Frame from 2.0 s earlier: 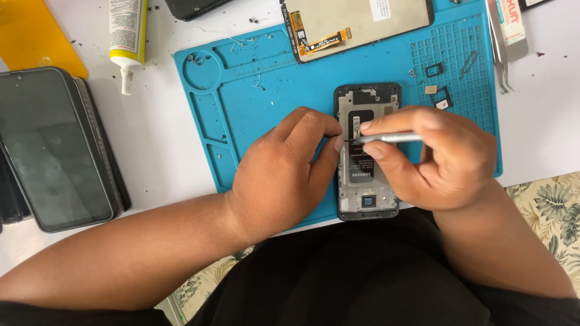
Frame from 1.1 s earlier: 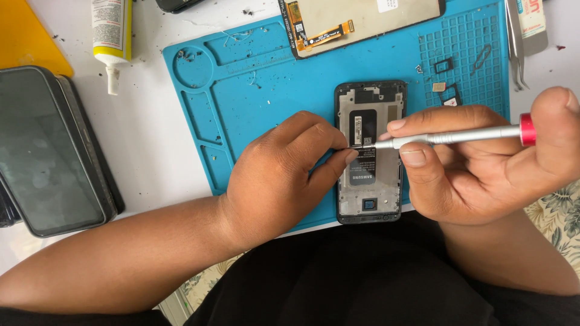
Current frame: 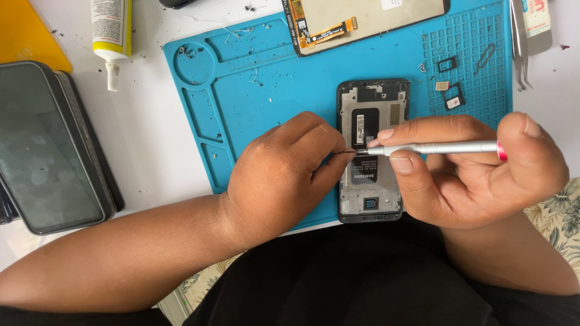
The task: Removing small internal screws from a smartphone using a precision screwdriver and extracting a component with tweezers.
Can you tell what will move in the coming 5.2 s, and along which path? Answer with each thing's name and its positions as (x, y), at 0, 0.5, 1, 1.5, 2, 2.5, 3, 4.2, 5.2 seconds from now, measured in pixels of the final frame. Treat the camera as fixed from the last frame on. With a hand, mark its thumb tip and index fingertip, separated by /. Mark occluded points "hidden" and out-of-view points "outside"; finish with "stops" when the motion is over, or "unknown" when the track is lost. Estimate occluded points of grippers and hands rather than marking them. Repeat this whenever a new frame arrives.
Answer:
silver precision screwdriver with red cap: (433, 149) (434, 149) (437, 146) (498, 99) (462, 58) (453, 57) (450, 59) (444, 76) (419, 82)
opened Samsung smartphone frame: (372, 151) (372, 151) (371, 152) (368, 151) (361, 144) (360, 141) (363, 143) stops
left hand: (346, 152)/(336, 151) (346, 154)/(335, 150) (349, 153)/(337, 149) (345, 155)/(333, 136) stops
right hand: (407, 154)/(506, 133) (408, 153)/(511, 131) (411, 148)/(521, 120) (513, 94)/(474, 89) (434, 62)/outside (428, 62)/outside (424, 64)/outside (416, 84)/(520, 17) (398, 88)/(459, 56)

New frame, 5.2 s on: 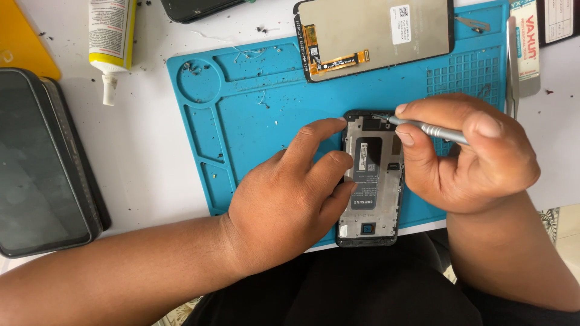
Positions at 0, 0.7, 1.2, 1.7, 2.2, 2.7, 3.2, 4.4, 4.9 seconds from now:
silver precision screwdriver with red cap: (433, 130) (432, 119) (436, 126) (428, 121) (426, 124) (417, 118) (425, 123) (417, 126) (414, 124)
right hand: (408, 128)/(481, 119) (401, 121)/(458, 90) (422, 133)/(481, 106) (397, 127)/(453, 98) (409, 131)/(455, 99) (391, 126)/(430, 103) (398, 122)/(443, 95) (397, 125)/(432, 104) (393, 123)/(424, 104)

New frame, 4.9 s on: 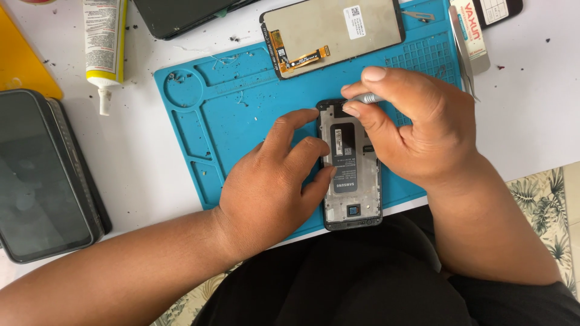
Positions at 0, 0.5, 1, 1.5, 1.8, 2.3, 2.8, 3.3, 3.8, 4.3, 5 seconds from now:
silver precision screwdriver with red cap: (368, 98) (374, 94) (372, 88) (433, 70) (500, 52) (473, 61) (488, 68) (458, 72) (457, 72) (455, 85) (444, 95)
opened Samsung smartphone frame: (350, 164) (349, 164) (349, 165) (352, 164) (352, 163) (349, 163) (350, 161) (349, 154) stops
right hand: (353, 102)/(370, 77) (352, 103)/(385, 68) (356, 96)/(375, 57) (387, 76)/(496, 9) (463, 45)/outside (439, 58)/(555, 15) (442, 65)/(569, 25) (416, 74)/(523, 36) (411, 74)/(477, 57) (410, 87)/(507, 46) (399, 99)/(492, 56)

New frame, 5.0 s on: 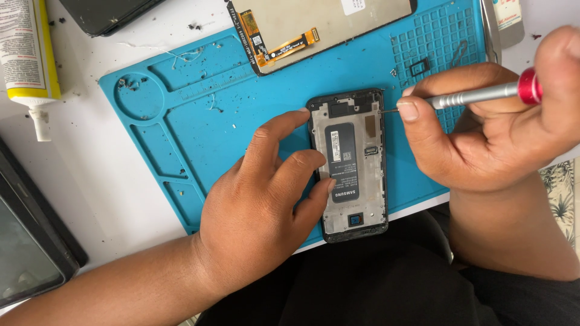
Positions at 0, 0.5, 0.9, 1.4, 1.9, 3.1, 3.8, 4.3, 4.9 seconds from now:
silver precision screwdriver with red cap: (469, 97) (451, 107) (462, 103) (444, 116) (448, 104) (438, 117) (440, 117) (448, 116) (473, 96)
opened Samsung smartphone frame: (349, 166) (349, 165) (349, 166) (348, 165) (349, 166) (350, 169) (350, 171) (350, 173) (352, 178)
right hand: (409, 94)/(550, 51) (401, 113)/(509, 84) (418, 110)/(530, 66) (398, 129)/(492, 107) (436, 115)/(504, 80) (414, 119)/(465, 111) (407, 122)/(463, 104) (423, 117)/(494, 106) (417, 101)/(560, 54)

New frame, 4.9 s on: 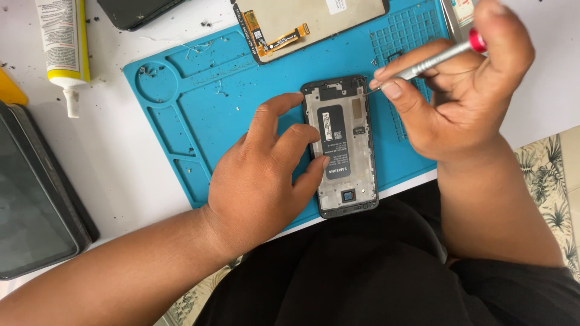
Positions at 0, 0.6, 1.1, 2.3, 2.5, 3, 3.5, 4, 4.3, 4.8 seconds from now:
silver precision screwdriver with red cap: (430, 62) (459, 17) (460, 16) (402, 105) (400, 115) (396, 119) (395, 120) (396, 122) (402, 123) (371, 99)
opened Samsung smartphone frame: (340, 147) (340, 142) (341, 138) (330, 142) stops
left hand: (323, 158)/(311, 136) (323, 158)/(320, 126) (324, 159)/(321, 115) (319, 147)/(309, 118) (320, 149)/(309, 129) (319, 148)/(312, 138) (318, 146)/(314, 143) (318, 145)/(315, 144) (322, 151)/(309, 132) (311, 151)/(292, 134)
right hand: (390, 77)/(481, 15) (424, 25)/outside (425, 30)/outside (374, 115)/(443, 67) (370, 128)/(447, 79) (368, 133)/(425, 89) (363, 135)/(418, 96) (359, 136)/(412, 109) (368, 132)/(419, 109) (345, 100)/(431, 64)

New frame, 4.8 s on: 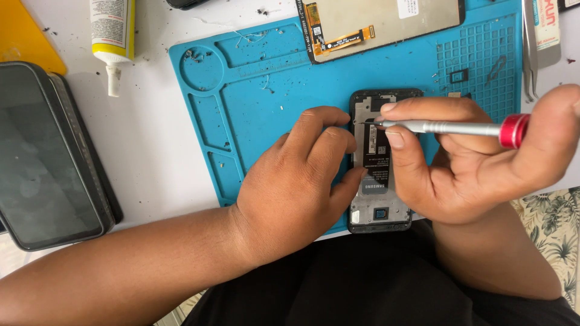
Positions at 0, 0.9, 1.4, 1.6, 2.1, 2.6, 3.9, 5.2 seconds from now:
silver precision screwdriver with red cap: (446, 128) (419, 126) (402, 128) (404, 127) (403, 143) (411, 147) (408, 136) (394, 144)
right hand: (404, 119)/(551, 110) (389, 125)/(485, 108) (383, 134)/(435, 111) (370, 135)/(431, 109) (382, 148)/(429, 151) (391, 149)/(472, 149) (392, 139)/(435, 114) (380, 150)/(412, 141)

